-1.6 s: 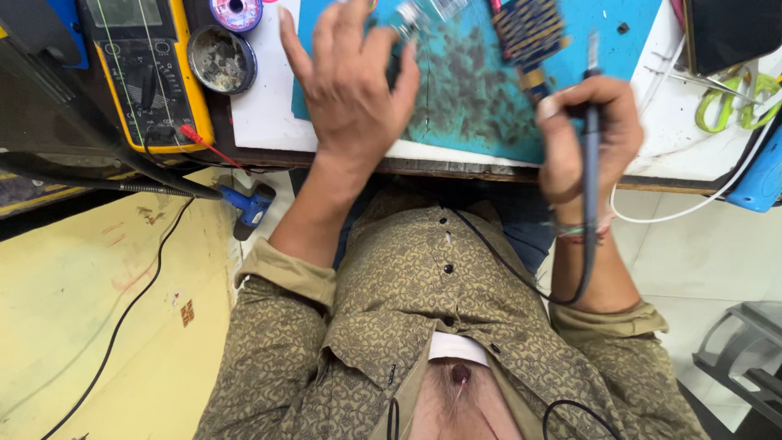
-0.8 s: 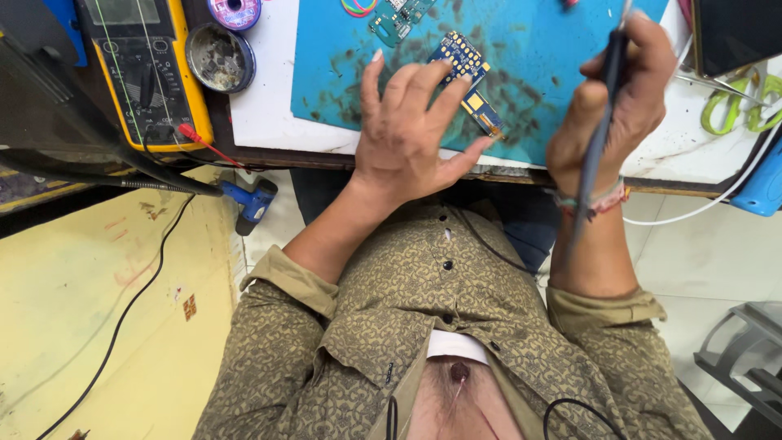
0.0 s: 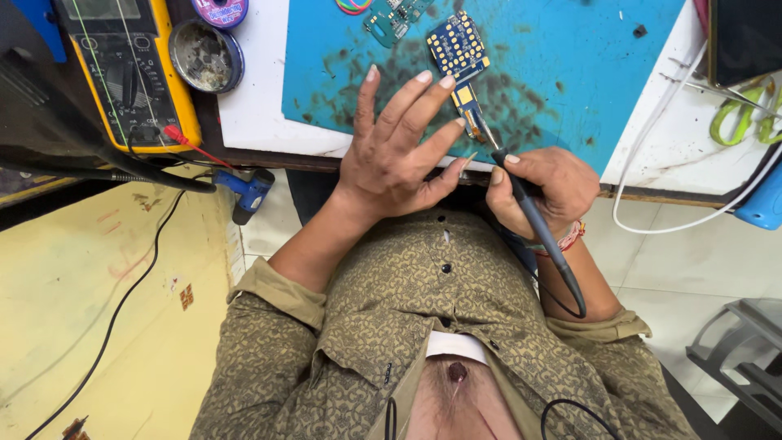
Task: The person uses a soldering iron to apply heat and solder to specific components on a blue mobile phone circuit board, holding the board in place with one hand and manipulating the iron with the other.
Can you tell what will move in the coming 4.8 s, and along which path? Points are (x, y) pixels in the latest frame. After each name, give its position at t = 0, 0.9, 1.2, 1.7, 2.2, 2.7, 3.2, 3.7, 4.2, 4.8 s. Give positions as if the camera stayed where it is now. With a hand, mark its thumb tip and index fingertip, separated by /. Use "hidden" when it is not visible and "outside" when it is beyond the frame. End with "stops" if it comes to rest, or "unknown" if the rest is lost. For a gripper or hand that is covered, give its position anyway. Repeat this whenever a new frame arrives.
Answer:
left hand: (457, 160)/(458, 123) (454, 147)/(460, 118) stops
right hand: (500, 164)/(513, 158) (488, 156)/(501, 152) (485, 154)/(501, 150) (493, 161)/(507, 158) stops

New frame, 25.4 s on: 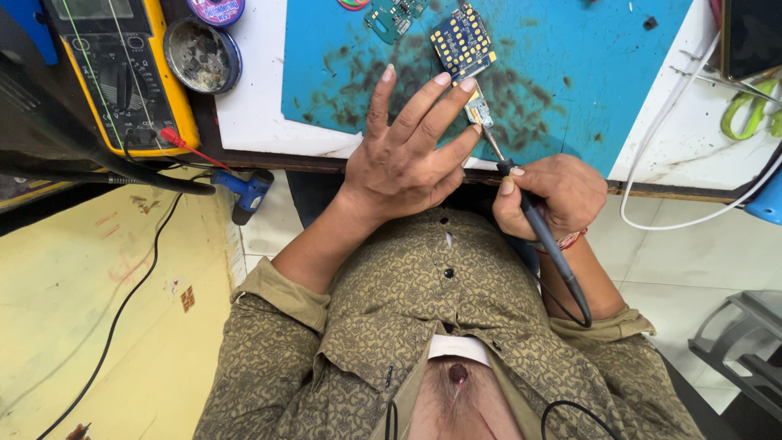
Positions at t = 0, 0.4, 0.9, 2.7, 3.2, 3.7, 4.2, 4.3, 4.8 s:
grey soldering iron: (528, 205) (528, 205) (532, 197) (521, 196) (538, 195) (560, 194) (586, 192) (581, 192) (545, 199)
blue phone circuit board: (466, 60) (467, 60) (464, 62) (465, 62) (465, 62) (480, 56) (519, 28) (509, 14) (515, 98)
left hand: (457, 158)/(469, 132) (460, 157)/(468, 133) (461, 156)/(469, 131) (460, 145)/(464, 118) (456, 135)/(451, 105) (493, 136)/(467, 66) (545, 97)/outside (524, 101)/(527, 17) (465, 127)/(476, 73)
right hand: (510, 173)/(521, 175) (513, 173)/(521, 175) (510, 166)/(529, 163) (496, 161)/(510, 162) (518, 161)/(540, 155) (546, 160)/(575, 148) (579, 184)/(611, 163) (575, 182)/(605, 163) (525, 162)/(546, 155)

